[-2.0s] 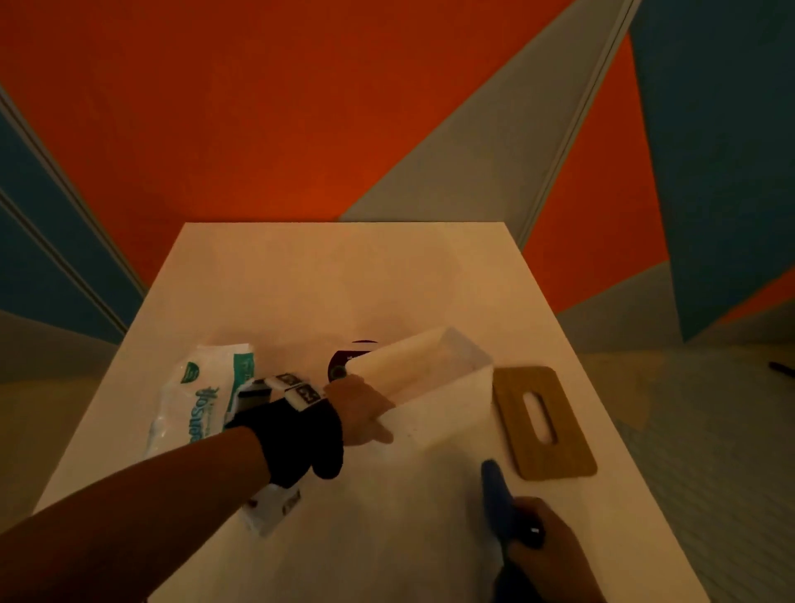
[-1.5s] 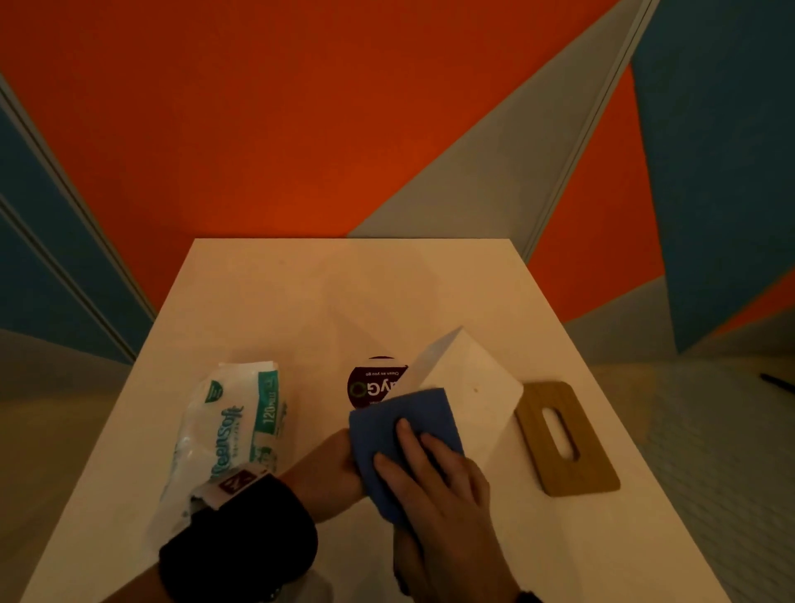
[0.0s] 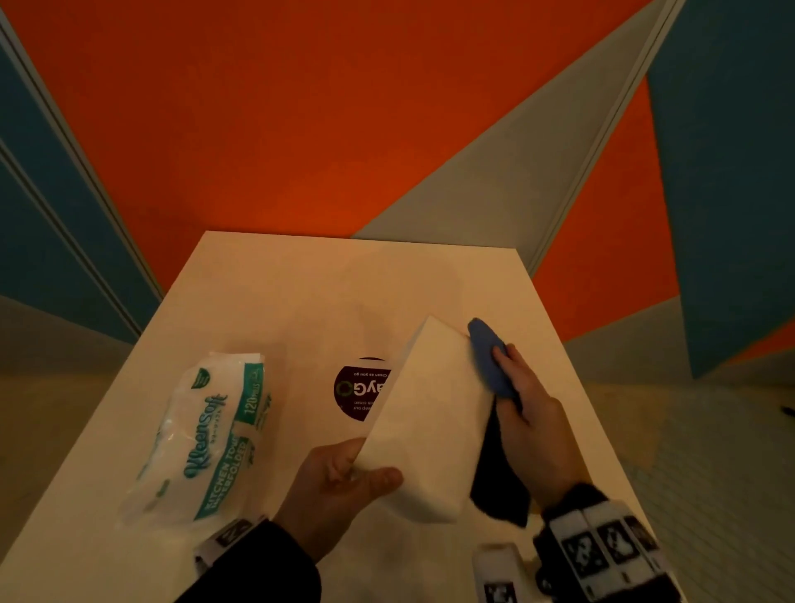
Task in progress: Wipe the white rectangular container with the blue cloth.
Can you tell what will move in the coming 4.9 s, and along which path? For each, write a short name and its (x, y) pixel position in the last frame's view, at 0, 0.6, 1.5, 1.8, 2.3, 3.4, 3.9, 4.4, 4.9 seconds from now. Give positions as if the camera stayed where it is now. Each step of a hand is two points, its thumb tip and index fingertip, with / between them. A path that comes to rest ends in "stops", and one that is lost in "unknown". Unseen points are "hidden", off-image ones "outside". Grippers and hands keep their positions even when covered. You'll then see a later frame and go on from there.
white rectangular container: (426, 416) (404, 393) (417, 406) (449, 424) (424, 457) (391, 409) (397, 407) (391, 408) (416, 425)
blue cloth: (499, 416) (460, 388) (474, 426) (536, 445) (496, 475) (451, 441) (447, 450) (438, 438) (476, 471)
left hand: (396, 486)/(408, 455) (397, 441)/(396, 435) (405, 464)/(401, 448) (435, 507)/(434, 448) (453, 440)/(468, 417) (431, 464)/(435, 415) (420, 467)/(414, 409) (422, 463)/(423, 419) (447, 447)/(439, 395)
right hand: (499, 381)/(492, 335) (440, 407)/(427, 360) (467, 438)/(463, 378) (542, 382)/(528, 344) (511, 458)/(500, 419) (447, 466)/(408, 427) (452, 417)/(438, 368) (443, 362)/(428, 349) (463, 496)/(468, 413)

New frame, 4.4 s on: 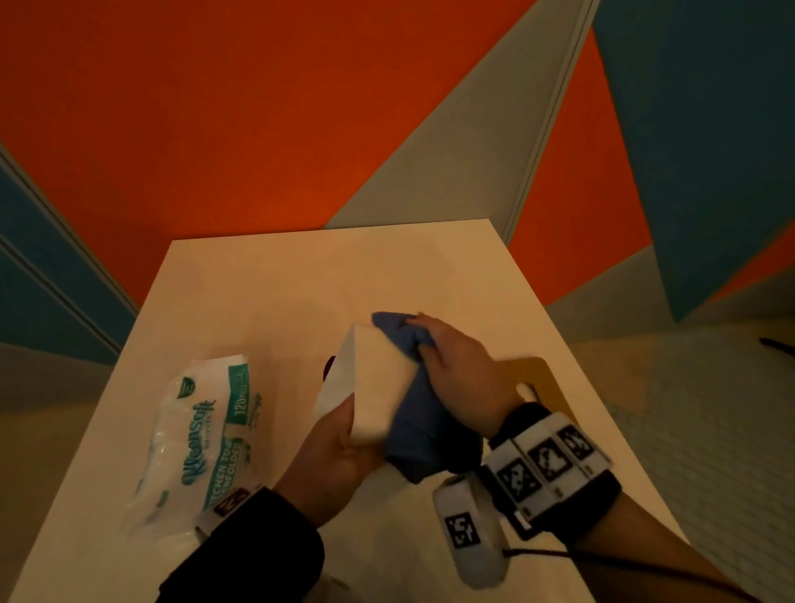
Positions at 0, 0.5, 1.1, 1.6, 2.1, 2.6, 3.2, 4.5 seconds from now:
white rectangular container: (375, 388) (400, 400) (377, 422) (364, 330) (381, 402) (364, 426) (361, 407) (380, 422)
blue cloth: (425, 410) (462, 435) (442, 458) (351, 389) (426, 416) (412, 416) (414, 420) (420, 434)
left hand: (411, 436)/(404, 393) (428, 415)/(420, 368) (398, 437)/(404, 405) (402, 452)/(408, 452) (386, 409)/(401, 422) (364, 410)/(387, 404) (375, 447)/(394, 397) (376, 471)/(391, 413)
right hand: (421, 337)/(406, 326) (453, 461)/(448, 382) (448, 431)/(436, 382) (349, 413)/(332, 393) (417, 424)/(402, 382) (391, 465)/(374, 412) (386, 430)/(368, 385) (403, 432)/(379, 398)

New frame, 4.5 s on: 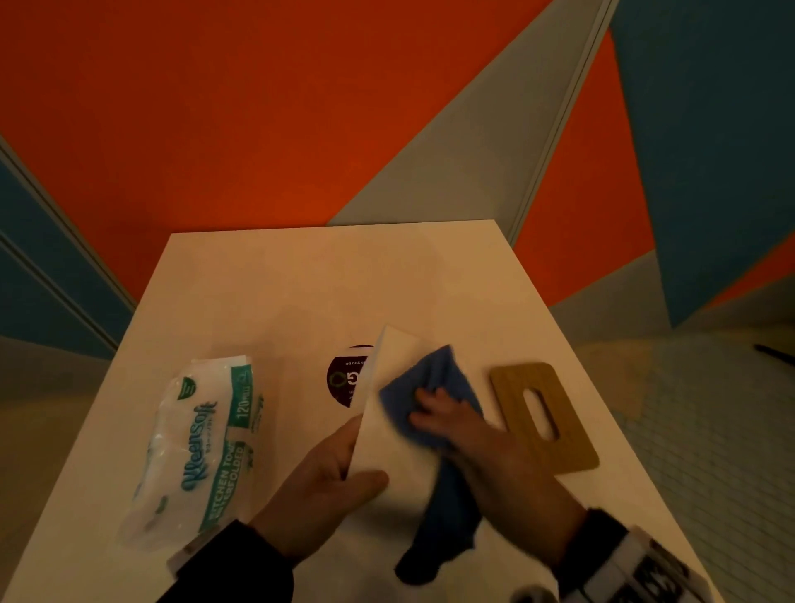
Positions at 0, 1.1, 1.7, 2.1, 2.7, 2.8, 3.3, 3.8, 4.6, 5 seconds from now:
white rectangular container: (397, 435) (414, 408) (390, 375) (378, 406) (371, 422) (374, 420) (389, 411) (366, 427) (385, 383) (384, 347)
blue cloth: (439, 448) (474, 415) (435, 415) (435, 420) (436, 431) (438, 446) (453, 426) (422, 419) (449, 402) (423, 430)
left hand: (395, 488)/(408, 425) (414, 444)/(426, 395) (437, 463)/(452, 454) (424, 475)/(444, 461) (426, 495)/(422, 469) (418, 492)/(425, 457) (393, 381)/(407, 374) (353, 361)/(403, 376) (413, 401)/(419, 391) (399, 451)/(423, 421)
right hand: (422, 446)/(395, 408) (482, 406)/(462, 365) (413, 464)/(369, 434) (416, 411)/(384, 377) (427, 360)/(403, 338) (431, 391)/(418, 349) (452, 460)/(432, 405) (412, 476)/(388, 428) (462, 423)/(433, 375) (427, 456)/(390, 422)

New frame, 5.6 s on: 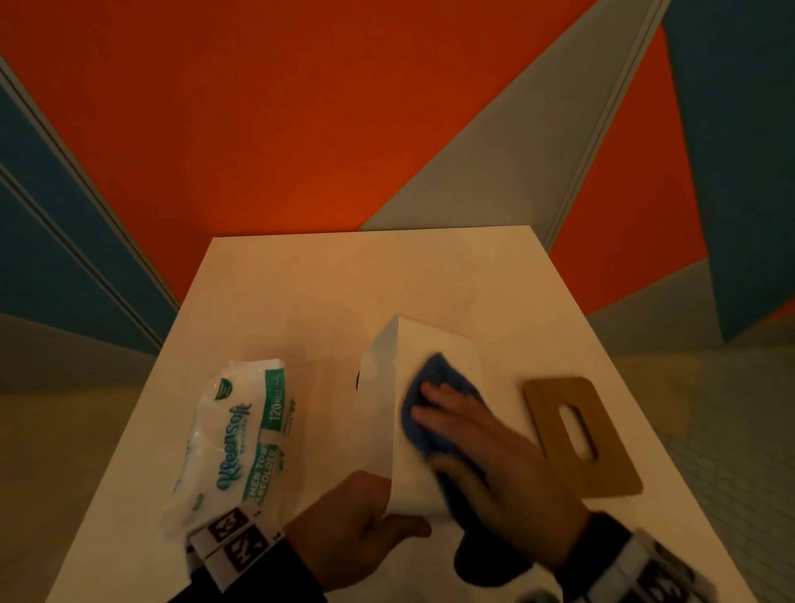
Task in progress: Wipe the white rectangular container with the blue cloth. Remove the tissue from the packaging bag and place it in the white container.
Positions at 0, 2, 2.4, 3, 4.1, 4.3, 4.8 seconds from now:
white rectangular container: (404, 416) (475, 422) (479, 419) stops
blue cloth: (450, 441) (571, 552) stops
plastic tissue packaging bag: (236, 441) (236, 441) (236, 441) (230, 433) (146, 421) (110, 441) (97, 447)
right hand: (421, 453)/(402, 408) (542, 431)/(539, 420) (544, 407)/(554, 390) (300, 439)/(297, 441) (183, 390)/(185, 405) (200, 475)/(198, 453) (195, 518)/(196, 477)

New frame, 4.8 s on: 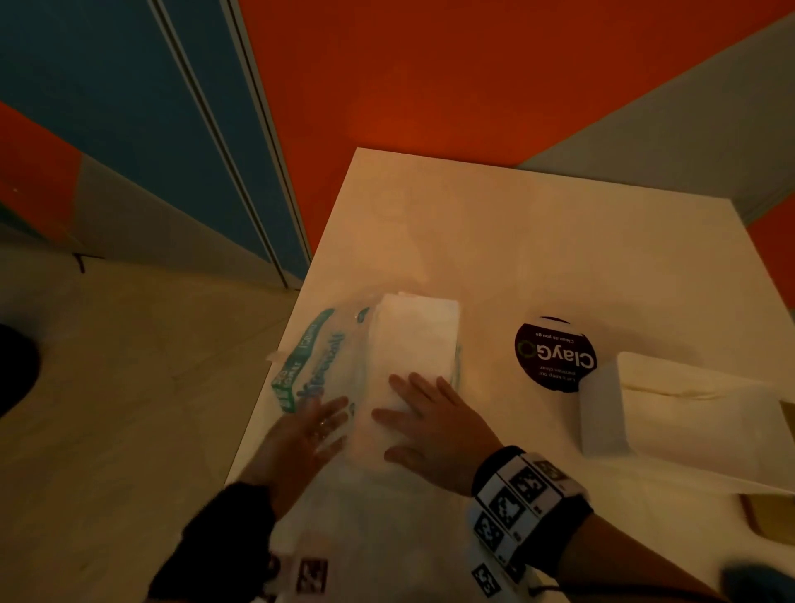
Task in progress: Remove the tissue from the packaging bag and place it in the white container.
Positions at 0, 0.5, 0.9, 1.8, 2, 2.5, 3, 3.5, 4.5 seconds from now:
plastic tissue packaging bag: (317, 361) (333, 382) (337, 375) stops
stack of white tissues: (407, 370) (407, 370) (407, 370) (407, 370) (420, 363) (428, 358) (411, 357) (522, 337) outside
left hand: (326, 386)/(336, 386) (328, 443)/(333, 437) (365, 392)/(366, 353) (392, 377)/(374, 337) (393, 379)/(367, 338) (393, 374)/(398, 367) (381, 377)/(386, 338) (432, 394)/(417, 336) (666, 399)/(654, 354)
right hand: (382, 449)/(371, 405) (367, 464)/(365, 407) (367, 460)/(361, 406) (390, 419)/(389, 411) (385, 430)/(386, 408) (421, 412)/(425, 365) (401, 376)/(423, 332) (477, 332)/(493, 303) (779, 444)/outside

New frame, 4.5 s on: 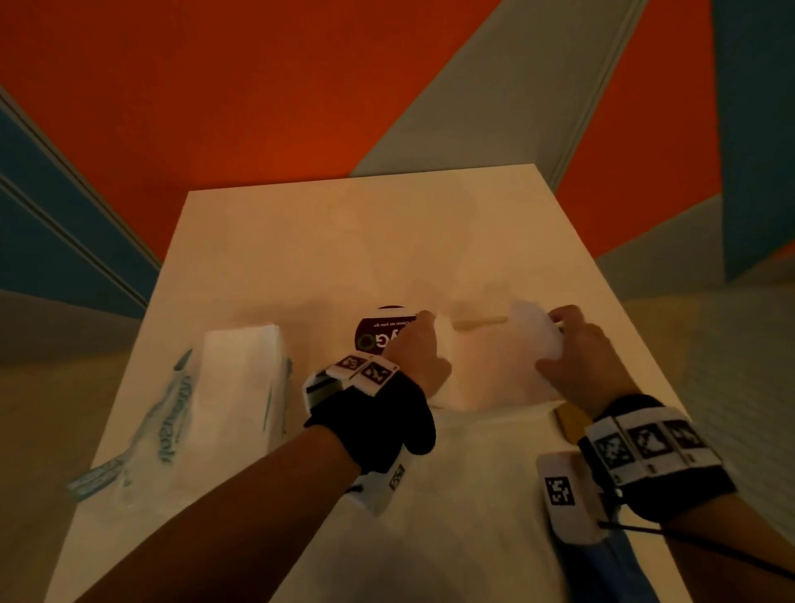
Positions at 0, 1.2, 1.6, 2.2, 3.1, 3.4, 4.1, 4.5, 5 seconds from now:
stack of white tissues: (494, 363) (442, 368) (442, 368) (442, 368) (442, 368) (442, 368) hidden hidden hidden
stack of white tissues: (234, 398) (234, 398) (234, 397) (206, 399) (177, 428) (200, 454) (417, 392) (495, 355) (492, 362)
left hand: (444, 354)/(434, 317) (257, 374)/(255, 359) (235, 411)/(194, 385) (221, 408)/(210, 388) (213, 441)/(246, 393) (243, 447)/(239, 409) (366, 381)/(374, 366) (433, 348)/(422, 297) (436, 362)/(456, 328)
right hand: (538, 364)/(549, 322) (460, 359)/(456, 333) (268, 482)/(232, 451) (235, 437)/(221, 382) (285, 422)/(252, 308) (285, 424)/(270, 395) (458, 393)/(457, 367) (537, 347)/(542, 290) (529, 363)/(498, 306)

